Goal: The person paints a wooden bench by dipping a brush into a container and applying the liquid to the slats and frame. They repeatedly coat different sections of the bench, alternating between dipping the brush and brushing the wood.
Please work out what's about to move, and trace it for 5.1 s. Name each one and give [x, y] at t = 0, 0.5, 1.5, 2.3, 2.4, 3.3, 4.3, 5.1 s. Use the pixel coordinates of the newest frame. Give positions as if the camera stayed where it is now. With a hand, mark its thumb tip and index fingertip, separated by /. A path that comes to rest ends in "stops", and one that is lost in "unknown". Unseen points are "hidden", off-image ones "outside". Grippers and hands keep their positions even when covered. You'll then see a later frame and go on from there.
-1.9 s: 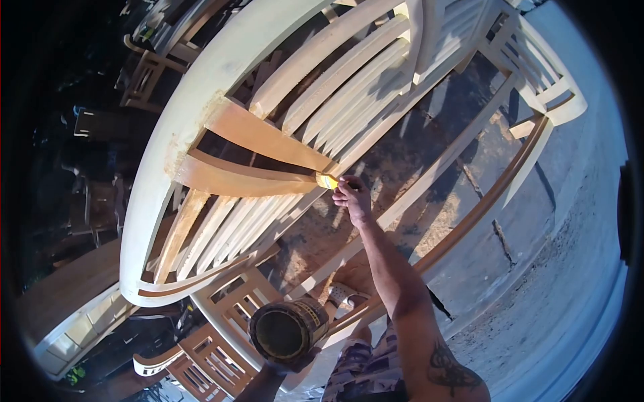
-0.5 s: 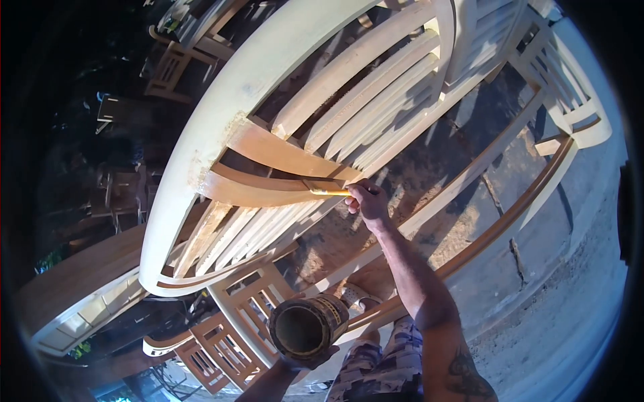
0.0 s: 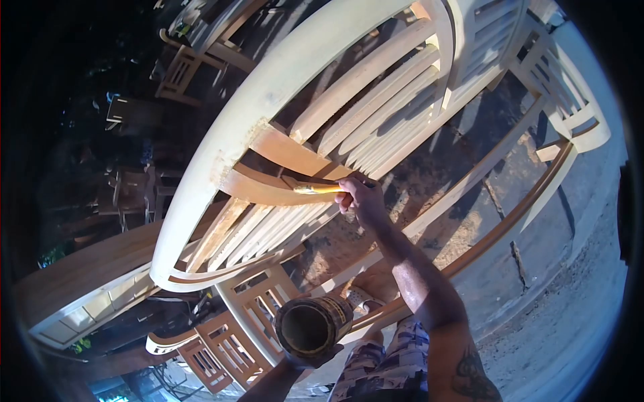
yellow-handled paintbrush: [321, 188] [303, 173] [263, 178] [280, 181] [271, 175] [277, 199] outside outside
open metal can of varnish: [311, 326] [315, 330] [305, 338] [294, 344] [292, 344] [273, 357] outside [196, 395]
left hand: [340, 348]/[306, 300] [344, 353]/[308, 304] [336, 362]/[304, 314] [324, 369]/[298, 331] [323, 371]/[297, 333] [304, 377]/[273, 343] outside/[181, 392] outside/[178, 382]
right hand: [342, 180]/[339, 184] [330, 157]/[324, 166] [280, 178]/[281, 184] [303, 192]/[293, 187] [300, 187]/[290, 186] [312, 214]/[307, 200] outside outside

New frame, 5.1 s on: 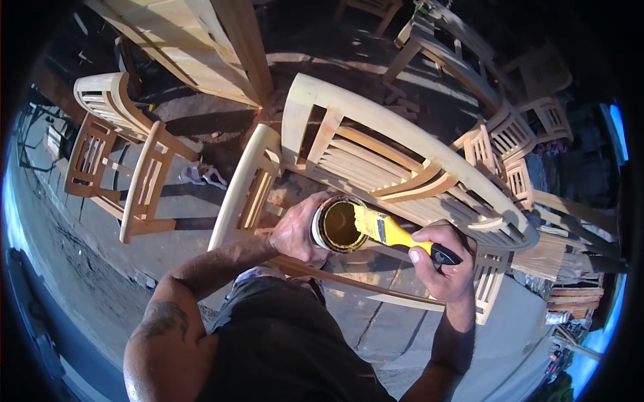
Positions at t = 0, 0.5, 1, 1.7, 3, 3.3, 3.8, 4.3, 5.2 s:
yellow-handled paintbrush: [399, 235] [411, 238] [421, 187] [416, 168] [386, 150] [423, 172] [421, 171] [382, 146] [352, 135]
open metal can of varnish: [340, 224] [337, 215] [333, 216] [325, 218] [312, 214] [312, 211] stops
left hand: [329, 243]/[332, 197] [325, 239]/[324, 183] [329, 245]/[328, 188] [323, 252]/[324, 194] [313, 249]/[314, 203] [313, 246]/[315, 203] [312, 245]/[313, 204] [308, 244]/[314, 203] [310, 244]/[316, 200]
right hand: [414, 249]/[419, 238] [434, 259]/[435, 245] [424, 208]/[423, 202] [414, 175]/[415, 171] [386, 151]/[385, 149] [419, 177]/[419, 172] [419, 175]/[417, 171] [387, 152]/[384, 149] [361, 132]/[358, 139]

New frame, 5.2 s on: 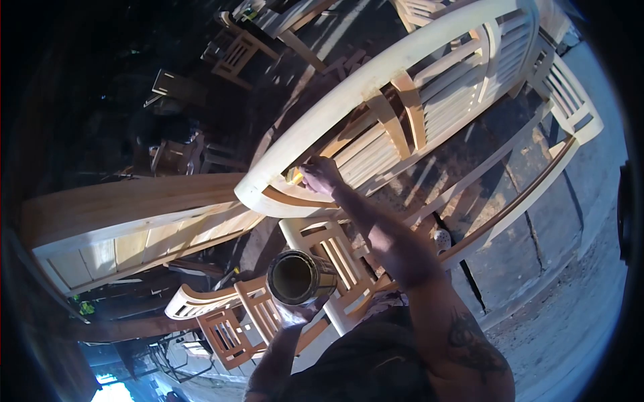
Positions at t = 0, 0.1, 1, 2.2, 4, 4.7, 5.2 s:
yellow-handled paintbrush: [297, 177] [302, 167] [302, 160] [320, 173] [338, 138] [349, 138] [351, 120]
open metal can of varnish: [299, 277] [300, 277] [304, 276] [299, 276] [289, 288] [295, 287] [300, 289]
left hand: [328, 298]/[300, 267] [328, 298]/[299, 267] [330, 295]/[294, 262] [328, 295]/[296, 263] [319, 307]/[273, 276] [322, 306]/[281, 275] [324, 307]/[283, 276]
right hand: [298, 168]/[306, 172] [299, 160]/[306, 162] [302, 145]/[303, 163] [321, 172]/[330, 172] [337, 140]/[333, 134] [357, 154]/[353, 151] [344, 141]/[345, 130]

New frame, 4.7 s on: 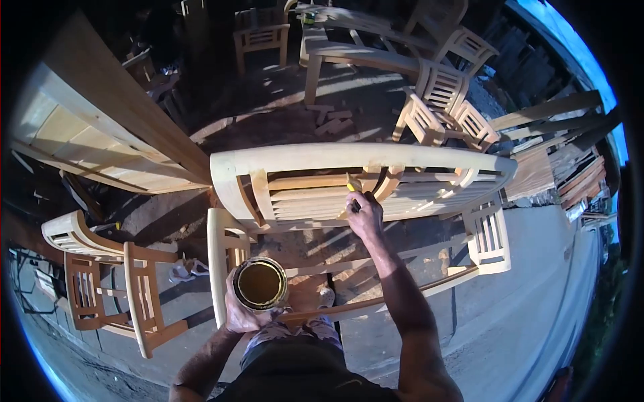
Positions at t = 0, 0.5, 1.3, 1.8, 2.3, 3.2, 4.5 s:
yellow-handled paintbrush: [352, 188] [355, 175] [382, 203] [384, 180] [377, 184] [379, 178] [374, 280]
open metal can of varnish: [260, 284] [265, 287] [259, 289] [276, 288] [284, 289] [308, 290] [345, 279]
left hand: [281, 311]/[249, 267] [284, 312]/[251, 269] [277, 312]/[246, 271] [295, 315]/[262, 270] [305, 312]/[268, 272] [327, 313]/[291, 272] [343, 297]/[327, 259]
right hand: [350, 202]/[350, 198] [340, 186]/[343, 178] [370, 208]/[375, 204] [382, 200]/[382, 190] [369, 198]/[372, 189] [369, 194]/[373, 185] [385, 287]/[383, 275]

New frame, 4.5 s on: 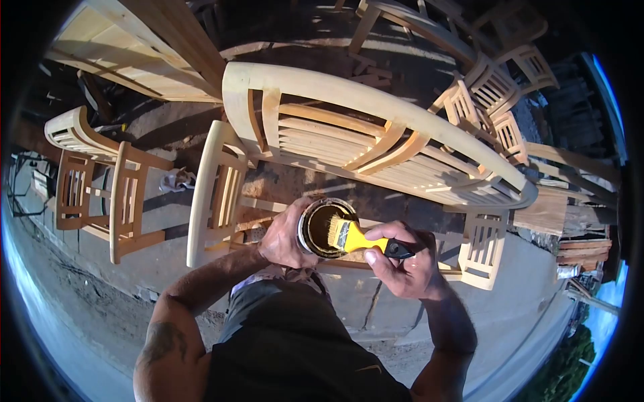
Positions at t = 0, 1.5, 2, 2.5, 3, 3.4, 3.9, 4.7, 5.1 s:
yellow-handled paintbrush: [359, 239] [380, 263] [398, 231] [324, 160] [317, 135] [344, 141] [293, 131] [354, 142] [365, 146]
open metal can of varnish: [328, 228] [315, 233] [313, 230] [270, 234] [245, 226] [242, 221] [242, 219] [245, 218] [247, 217]
left hand: [320, 248]/[315, 199] [308, 257]/[300, 202] [306, 253]/[295, 200] [274, 262]/[250, 208] [251, 252]/[226, 200] [246, 247]/[223, 195] [250, 247]/[227, 193] [255, 239]/[240, 196] [256, 243]/[236, 193]
right hand: [369, 254]/[372, 238] [418, 283]/[405, 277] [430, 241]/[424, 228] [338, 162]/[338, 160] [322, 136]/[322, 136] [346, 144]/[348, 141] [298, 141]/[299, 135] [351, 155]/[354, 149] [352, 159]/[353, 152]

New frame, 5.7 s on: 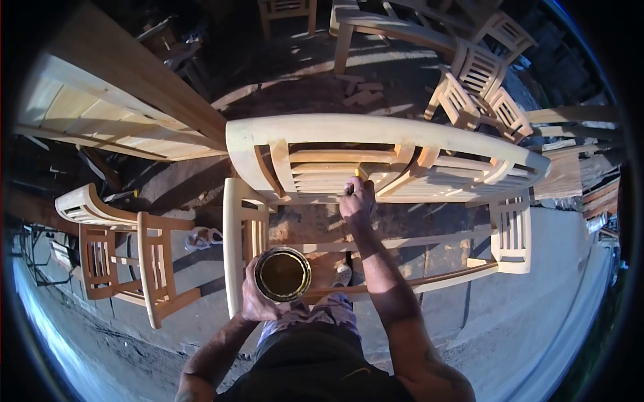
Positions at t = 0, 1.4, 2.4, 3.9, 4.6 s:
yellow-handled paintbrush: [357, 175] [357, 186] [303, 192] [377, 196] [363, 188]
open metal can of varnish: [283, 275] [275, 275] [277, 267] [290, 268] [298, 266]
left hand: [294, 297]/[263, 254] [292, 300]/[261, 256] [296, 291]/[266, 247] [305, 295]/[285, 249] [312, 293]/[297, 246]
right hand: [346, 184]/[348, 183] [345, 200]/[349, 195] [313, 203]/[314, 199] [366, 208]/[369, 204] [359, 207]/[364, 201]

